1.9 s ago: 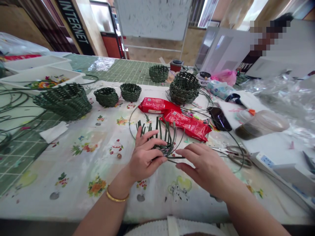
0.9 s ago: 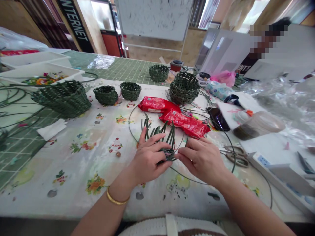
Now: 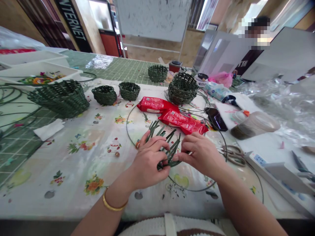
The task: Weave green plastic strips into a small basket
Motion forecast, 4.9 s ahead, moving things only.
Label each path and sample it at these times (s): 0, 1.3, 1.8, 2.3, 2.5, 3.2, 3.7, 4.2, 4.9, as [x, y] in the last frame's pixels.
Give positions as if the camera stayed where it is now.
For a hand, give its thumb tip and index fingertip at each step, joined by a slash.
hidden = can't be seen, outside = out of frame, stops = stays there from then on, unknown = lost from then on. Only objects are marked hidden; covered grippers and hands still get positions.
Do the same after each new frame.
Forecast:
small unfinished green woven basket: [164, 151] [170, 156] [170, 155] [162, 147] [158, 140] [156, 141] [152, 145] [156, 146] [159, 144]
long green plastic weaving strip: [183, 155] [192, 153] [203, 156] [197, 162] [185, 156] [173, 151] [170, 152] [170, 154] [175, 153]
left hand: [167, 163]/[164, 166] [167, 157]/[171, 150] [173, 163]/[171, 161] [171, 155]/[165, 157] [163, 147]/[159, 152] [156, 141]/[156, 146] [156, 139]/[153, 145] [158, 138]/[156, 141] [164, 151]/[159, 146]
right hand: [173, 156]/[183, 155] [187, 159]/[185, 155] [195, 162]/[183, 150] [201, 161]/[196, 162] [186, 156]/[184, 161] [165, 154]/[167, 157] [166, 154]/[170, 160] [163, 154]/[176, 164] [165, 151]/[172, 159]

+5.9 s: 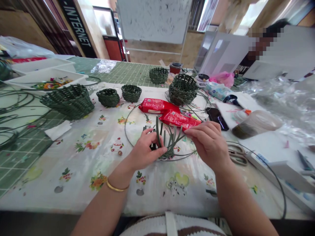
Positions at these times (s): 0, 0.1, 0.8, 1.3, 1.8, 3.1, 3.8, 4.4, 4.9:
small unfinished green woven basket: [163, 143] [163, 143] [159, 143] [158, 144] [155, 146] [157, 145] [158, 142] [166, 146] [166, 146]
long green plastic weaving strip: [186, 134] [183, 131] [185, 138] [170, 150] [169, 151] [168, 154] [170, 152] [183, 151] [193, 148]
left hand: [166, 148]/[161, 147] [166, 149]/[162, 147] [159, 144]/[155, 141] [158, 143]/[153, 139] [157, 138]/[153, 138] [159, 145]/[157, 147] [161, 145]/[157, 146] [166, 149]/[159, 152] [165, 151]/[158, 153]
right hand: [189, 134]/[184, 134] [188, 130]/[182, 130] [185, 138]/[184, 141] [162, 149]/[169, 155] [161, 150]/[167, 157] [160, 152]/[169, 161] [165, 156]/[163, 153] [180, 154]/[182, 158] [190, 152]/[204, 155]

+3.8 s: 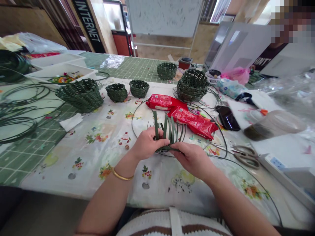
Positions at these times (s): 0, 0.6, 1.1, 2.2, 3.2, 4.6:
small unfinished green woven basket: [166, 138] [174, 142] [174, 142] [182, 147] [184, 151] [175, 141]
long green plastic weaving strip: [177, 149] [192, 149] [202, 146] [190, 123] [193, 132] [190, 156]
left hand: [169, 141]/[164, 142] [173, 146]/[167, 149] [173, 147]/[165, 149] [176, 152]/[168, 153] [178, 154]/[171, 157] [169, 140]/[165, 141]
right hand: [173, 152]/[171, 150] [188, 152]/[190, 156] [199, 150]/[214, 154] [187, 127]/[192, 131] [193, 133]/[196, 139] [194, 156]/[196, 163]

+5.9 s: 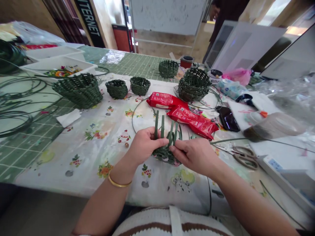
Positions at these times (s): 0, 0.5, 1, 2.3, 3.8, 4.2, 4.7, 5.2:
long green plastic weaving strip: [178, 147] [180, 143] [181, 142] [176, 150] [191, 141] [174, 118] [185, 156] [178, 142]
left hand: [170, 140]/[161, 139] [166, 153]/[162, 121] [168, 148]/[168, 138] [168, 143]/[165, 130] [168, 145]/[165, 140] [167, 147]/[166, 139] [167, 140]/[162, 136] [168, 139]/[163, 133]
right hand: [172, 147]/[182, 154] [174, 144]/[186, 151] [176, 140]/[186, 150] [173, 149]/[175, 156] [192, 142]/[191, 142] [175, 117]/[176, 118] [191, 159]/[197, 165] [172, 145]/[170, 138]

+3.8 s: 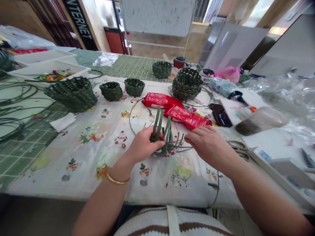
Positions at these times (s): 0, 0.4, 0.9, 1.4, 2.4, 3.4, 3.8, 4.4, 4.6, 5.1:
small unfinished green woven basket: [164, 141] [166, 142] [162, 139] [160, 138] [158, 141] [160, 134] [161, 133] [165, 132] [164, 133] [162, 131]
long green plastic weaving strip: [187, 138] [170, 117] [182, 153] [175, 140] [173, 144] [211, 147] stops
left hand: [164, 142]/[160, 138] [163, 144]/[161, 137] [162, 138]/[158, 135] [163, 136]/[159, 132] [161, 148]/[162, 131] [159, 139]/[157, 125] [159, 140]/[158, 128] [161, 142]/[159, 126] [162, 145]/[157, 122] [163, 144]/[151, 115]
right hand: [187, 138]/[185, 139] [169, 115]/[170, 117] [187, 154]/[192, 160] [167, 142]/[165, 135] [167, 143]/[169, 149] [165, 145]/[170, 127] [167, 143]/[172, 132] [171, 143]/[175, 134] [171, 144]/[175, 133] [169, 143]/[171, 135]

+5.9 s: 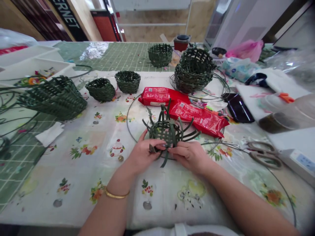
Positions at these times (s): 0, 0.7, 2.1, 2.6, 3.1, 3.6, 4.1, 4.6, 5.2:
small unfinished green woven basket: [165, 134] [160, 140] [172, 158] [168, 173] [166, 168] [164, 170] [163, 168] [161, 155] [159, 147]
long green plastic weaving strip: [217, 143] [217, 155] [243, 182] [241, 180] [243, 181] [246, 188] [239, 174] [233, 171] [185, 152]
left hand: [162, 152]/[167, 143] [159, 143]/[152, 128] [175, 173]/[155, 133] [171, 179]/[153, 127] [169, 171]/[151, 126] [165, 163]/[145, 124] [166, 164]/[141, 123] [170, 166]/[158, 150] [162, 154]/[155, 144]
right hand: [174, 152]/[170, 151] [172, 150]/[169, 146] [190, 155]/[184, 162] [177, 164]/[179, 170] [180, 165]/[179, 170] [173, 182]/[171, 154] [172, 184]/[172, 163] [171, 170]/[171, 152] [180, 158]/[179, 156]

